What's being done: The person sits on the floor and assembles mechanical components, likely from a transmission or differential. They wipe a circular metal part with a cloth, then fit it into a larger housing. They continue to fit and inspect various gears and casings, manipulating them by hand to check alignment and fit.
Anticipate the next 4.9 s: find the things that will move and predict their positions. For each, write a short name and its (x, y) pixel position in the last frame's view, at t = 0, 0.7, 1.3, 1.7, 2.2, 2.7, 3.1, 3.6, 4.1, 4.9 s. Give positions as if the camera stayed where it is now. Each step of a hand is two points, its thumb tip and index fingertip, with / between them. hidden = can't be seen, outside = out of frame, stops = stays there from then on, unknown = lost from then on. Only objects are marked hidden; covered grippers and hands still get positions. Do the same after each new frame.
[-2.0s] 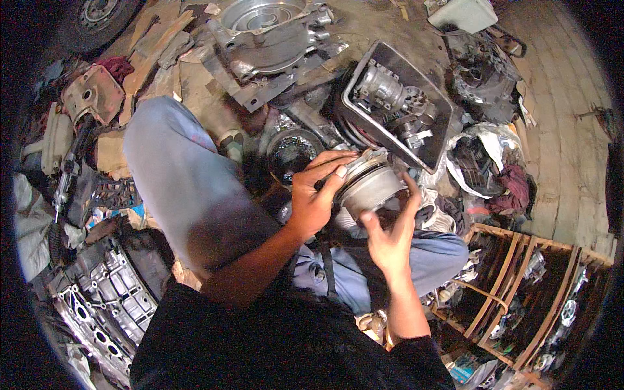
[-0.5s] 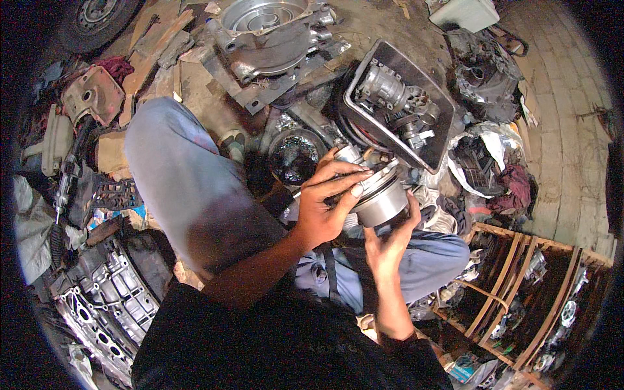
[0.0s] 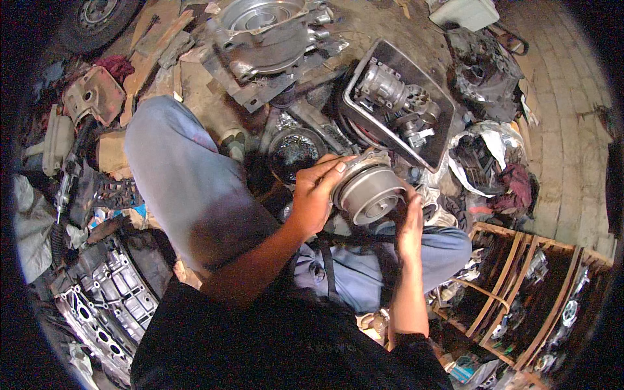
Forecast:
silver compressor front cover with shaft: (361, 171) (363, 186) (357, 191) (351, 189) (348, 190) (343, 185) (358, 188) (364, 193) (365, 186) (352, 174)
round metal spiral scroll: (372, 195) (333, 170) (325, 175) (316, 170) (313, 172) (309, 165) (326, 169) (330, 175) (330, 173) (341, 184)
left hand: (343, 167)/(356, 160) (326, 161)/(344, 159) (325, 168)/(341, 167) (318, 156)/(347, 165) (312, 155)/(335, 161) (309, 151)/(334, 154) (316, 160)/(340, 165) (323, 158)/(342, 161) (320, 155)/(341, 158) (318, 149)/(341, 152)
right hand: (417, 194)/(396, 181) (381, 183)/(370, 174) (379, 183)/(371, 186) (382, 196)/(372, 190) (383, 190)/(366, 204) (373, 194)/(359, 193) (375, 190)/(363, 196) (379, 189)/(363, 188) (380, 185)/(364, 188) (382, 178)/(374, 177)

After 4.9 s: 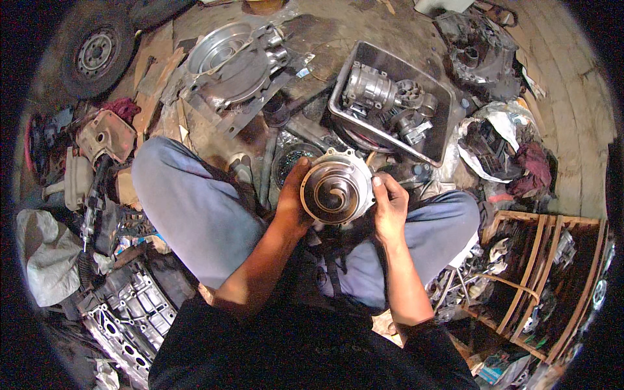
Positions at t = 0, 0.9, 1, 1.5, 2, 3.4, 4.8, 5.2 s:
silver compressor front cover with shaft: (341, 181) (342, 181) (342, 181) (335, 176) (325, 168) (295, 139) outside outside
round metal spiral scroll: (332, 193) (334, 195) (334, 195) (332, 193) (323, 185) (316, 178) outside outside
left hand: (302, 163)/(327, 162) (302, 161)/(325, 162) (303, 161)/(323, 162) (294, 161)/(316, 161) (284, 157)/(304, 156) (252, 126)/(273, 130) (233, 40)/(244, 49) (224, 35)/(235, 56)
right hand: (374, 181)/(368, 182) (376, 179)/(373, 189) (376, 180)/(373, 190) (373, 174)/(362, 182) (368, 165)/(346, 170) (356, 140)/(308, 130) outside outside

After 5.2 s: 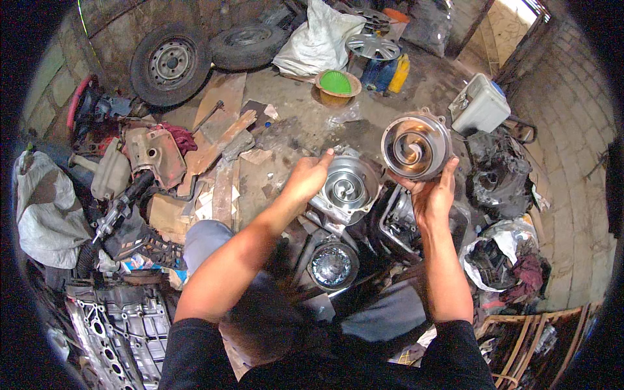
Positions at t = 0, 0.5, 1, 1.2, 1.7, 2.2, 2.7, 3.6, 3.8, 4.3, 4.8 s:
silver compressor front cover with shaft: (419, 140) (407, 131) (362, 126) (346, 136) (340, 148) (340, 158) (337, 169) (340, 171) (341, 171) (329, 173) (330, 171)
round metal spiral scroll: (412, 150) (391, 149) (357, 160) (344, 171) (340, 183) (343, 192) hidden hidden hidden hidden hidden
aluminium compressor housing: (346, 189) (339, 201) stops
left hand: (333, 151)/(327, 166) (332, 115)/(334, 123) (340, 136)/(337, 114) (334, 155)/(329, 123) (334, 177)/(317, 131) (330, 191)/(318, 144) (321, 201)/(315, 155) (317, 192)/(318, 159) (318, 197)/(317, 165) (301, 188)/(293, 180) (300, 194)/(291, 180)
right hand: (460, 157)/(429, 142) (444, 149)/(420, 139) (395, 137)/(375, 125) (375, 147)/(353, 128) (368, 170)/(350, 144) (368, 178)/(348, 158) (370, 188)/(346, 167) (375, 186)/(352, 166) (376, 186)/(357, 174) (367, 190)/(352, 172) (370, 192)/(361, 175)

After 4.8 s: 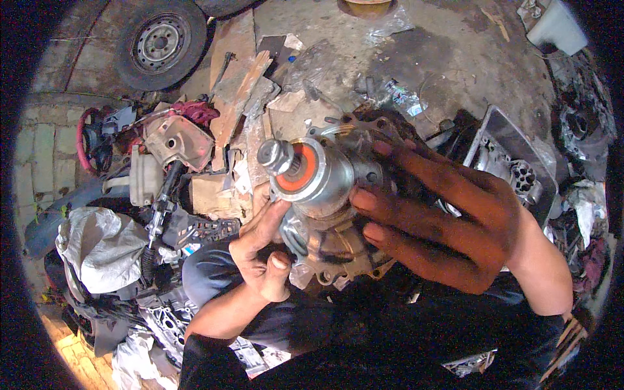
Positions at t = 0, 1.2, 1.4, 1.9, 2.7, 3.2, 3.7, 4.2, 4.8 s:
silver compressor front cover with shaft: (336, 195) (347, 194) (354, 187) (356, 169) (361, 166) (342, 165) (339, 162) (347, 174) (353, 174)
round metal spiral scroll: hidden hidden hidden hidden (368, 221) (361, 221) (357, 220) (358, 228) hidden
left hand: (278, 258)/(285, 197) (267, 175)/(279, 145) (288, 178)/(299, 134) (337, 221)/(286, 149) (368, 226)/(315, 123) (336, 218)/(304, 121) (319, 213)/(311, 113) (314, 216)/(321, 106) (302, 95)/(357, 95)
right hand: (412, 242)/(390, 222) (428, 188)/(398, 179) (442, 172)/(401, 160) (449, 133)/(410, 117) (411, 203)/(407, 112) (389, 215)/(399, 119) (379, 218)/(402, 126) (388, 236)/(420, 163) (403, 232)/(398, 158)

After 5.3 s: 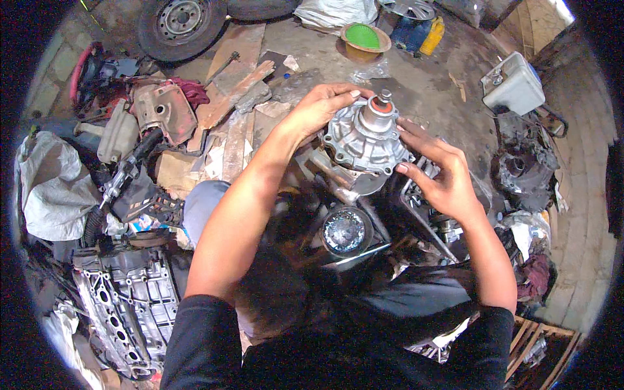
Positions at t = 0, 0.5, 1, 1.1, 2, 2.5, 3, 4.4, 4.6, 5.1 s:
silver compressor front cover with shaft: (369, 136) (368, 136) (377, 137) (378, 141) (403, 159) (397, 151) (396, 141) (380, 133) stops
left hand: (362, 97)/(373, 99) (364, 100)/(374, 97) (357, 109)/(362, 110) (358, 112)/(361, 112) (362, 115)/(354, 123) (358, 119)/(369, 108) (359, 113)/(360, 105) (339, 120)/(350, 107) (341, 116)/(349, 104) (353, 90)/(348, 110)
right hand: (401, 170)/(402, 131) (392, 175)/(397, 127) (407, 170)/(407, 131) (406, 175)/(408, 135) (443, 168)/(445, 159) (429, 154)/(426, 133) (426, 131)/(423, 129) (405, 161)/(427, 127) (401, 163)/(427, 130) (401, 153)/(418, 124)

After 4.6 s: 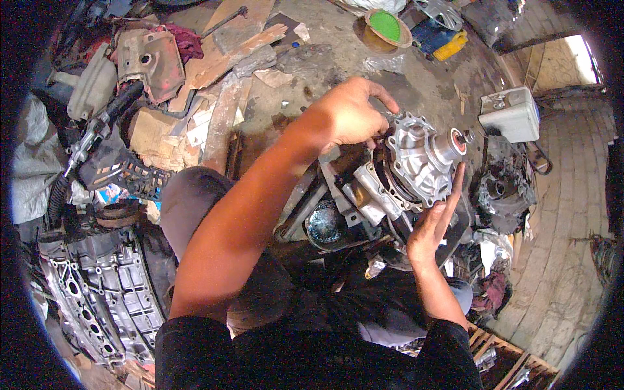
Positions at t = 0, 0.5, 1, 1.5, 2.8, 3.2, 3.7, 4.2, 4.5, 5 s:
silver compressor front cover with shaft: (425, 158) (423, 156) (414, 151) (422, 155) (404, 150) (406, 151) (454, 140) (473, 155) (480, 168) (484, 177)
aluminium compressor housing: (382, 187) (382, 187) (382, 185) (395, 196) (376, 180) (380, 181) (383, 182) (396, 191) stops
left hand: (387, 128)/(394, 115) (414, 108)/(391, 120) (404, 115)/(401, 114) (403, 123)/(396, 126) (375, 123)/(383, 104) (369, 125)/(377, 111) (378, 129)/(370, 116) (399, 170)/(414, 129) (390, 177)/(409, 135) (400, 163)/(409, 122)
right hand: (445, 204)/(462, 166) (440, 188)/(454, 156) (437, 183)/(436, 168) (448, 173)/(425, 152) (398, 169)/(430, 135) (420, 153)/(428, 137) (482, 146)/(477, 134) (500, 152)/(486, 143) (505, 168)/(493, 160) (509, 178)/(494, 166)

